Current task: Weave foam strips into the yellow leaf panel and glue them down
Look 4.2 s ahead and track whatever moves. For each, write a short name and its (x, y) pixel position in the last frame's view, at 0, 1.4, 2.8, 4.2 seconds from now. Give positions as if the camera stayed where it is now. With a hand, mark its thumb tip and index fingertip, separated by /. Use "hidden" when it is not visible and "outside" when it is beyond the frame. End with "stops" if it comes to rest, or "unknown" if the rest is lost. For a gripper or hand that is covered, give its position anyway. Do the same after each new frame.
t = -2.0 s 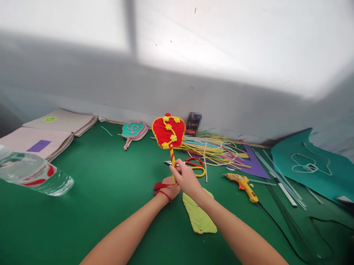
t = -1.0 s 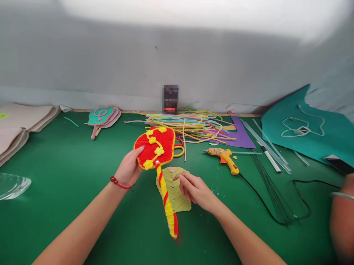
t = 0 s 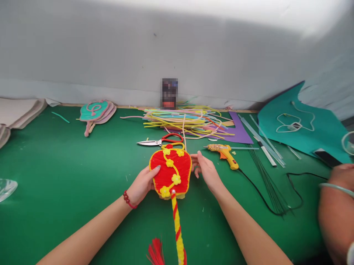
red and yellow fan with tassel: (172, 180) (172, 185) hidden (96, 110)
left hand: (162, 167)/(166, 165) (154, 164)/(157, 160) unknown
right hand: (194, 154)/(186, 158) (186, 162)/(186, 162) (203, 152)/(199, 153) (177, 139)/(181, 142)

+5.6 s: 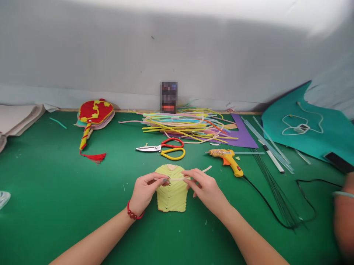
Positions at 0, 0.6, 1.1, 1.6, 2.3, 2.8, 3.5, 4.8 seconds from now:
yellow woven leaf panel: (172, 189) (172, 189) (173, 190) (173, 192) (176, 193) (177, 198) (178, 198) (179, 191)
pale pink fuzzy strip: (190, 177) (188, 182) (198, 167) (192, 174) (192, 173) (190, 176) (191, 175) (196, 169)
left hand: (167, 178)/(168, 179) (166, 175)/(168, 178) (163, 179)/(160, 171) (166, 182)/(164, 169) (173, 171)/(174, 172) (178, 180)/(177, 176) (175, 174)/(176, 176) (174, 173)/(173, 170)
right hand: (187, 181)/(180, 178) (184, 182)/(182, 186) (199, 166)/(199, 169) (191, 175)/(192, 178) (190, 173)/(189, 173) (184, 176)/(184, 180) (184, 176)/(184, 179) (194, 171)/(188, 165)

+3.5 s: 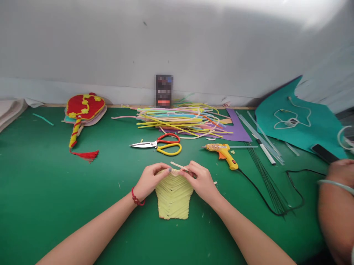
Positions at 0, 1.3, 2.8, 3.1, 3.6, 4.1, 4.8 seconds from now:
yellow woven leaf panel: (174, 194) (176, 186) (173, 185) (173, 185) (172, 186) (170, 183) (171, 183)
pale pink fuzzy strip: (187, 170) (192, 164) (191, 186) (191, 186) (192, 187) (192, 186) (195, 178)
left hand: (171, 169)/(172, 171) (170, 168)/(169, 166) stops
right hand: (181, 171)/(181, 175) (190, 165)/(184, 160) (177, 175)/(179, 184) (177, 174)/(180, 184) (176, 175)/(179, 182) (174, 172)/(173, 171) (177, 170)/(171, 169)

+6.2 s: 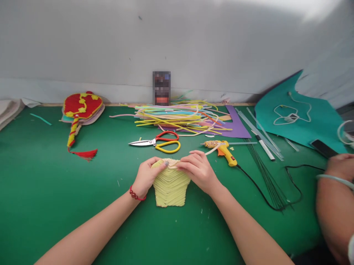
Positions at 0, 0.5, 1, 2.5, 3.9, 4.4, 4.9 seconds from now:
yellow woven leaf panel: (170, 183) (171, 184) (171, 182) (172, 186) (173, 190) (175, 191) (173, 186)
pale pink fuzzy strip: (197, 159) (188, 154) (190, 155) (188, 150) stops
left hand: (170, 163)/(167, 164) (170, 164)/(167, 166) (168, 162)/(165, 164) (169, 163)/(169, 165) (172, 164)/(169, 169) (173, 166)/(170, 170) (173, 172)/(172, 162)
right hand: (183, 166)/(177, 167) (187, 161)/(184, 162) (186, 159)/(191, 153) (178, 165)/(178, 165) (178, 168)/(178, 169) (179, 168)/(178, 169) (179, 165)/(178, 165)

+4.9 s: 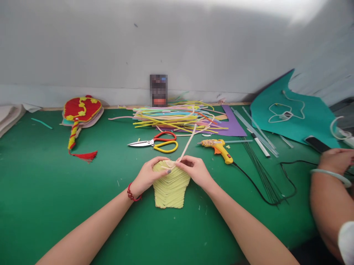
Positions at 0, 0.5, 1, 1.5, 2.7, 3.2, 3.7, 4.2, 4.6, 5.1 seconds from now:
pale pink fuzzy strip: (185, 149) (189, 150) (190, 155) (190, 154) (191, 167) (188, 169) (190, 169) (190, 167) (189, 167) (188, 162)
left hand: (170, 170)/(170, 161) (169, 172)/(169, 162) (167, 167)/(166, 163) (165, 169)/(164, 163) (164, 166)/(164, 171) (165, 186)/(165, 169) (164, 187)/(166, 171) (165, 185)/(166, 169) (165, 185)/(167, 169) (166, 186)/(170, 172)
right hand: (176, 163)/(175, 164) (176, 164)/(179, 162) (174, 165)/(176, 161) (177, 162)/(178, 164) (175, 175)/(170, 173) (175, 171)/(172, 173) (175, 170)/(174, 173) (175, 169)/(175, 171) stops

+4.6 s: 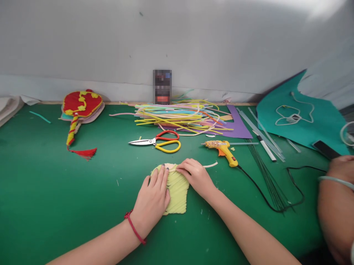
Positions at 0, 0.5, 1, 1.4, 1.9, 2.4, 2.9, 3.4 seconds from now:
pale pink fuzzy strip: (192, 169) (192, 163) (187, 158) (186, 155) (187, 155) (186, 158) stops
scissors with red and yellow handles: (157, 142) (157, 142) (157, 142) (157, 142) (157, 142) (157, 142) (156, 140) (215, 174)
right hand: (178, 169)/(177, 170) (179, 168)/(177, 170) (178, 165)/(178, 167) (176, 163)/(178, 166) (178, 162)/(178, 165) (177, 160)/(175, 160) (165, 142)/(162, 132) (209, 179)/(218, 184)

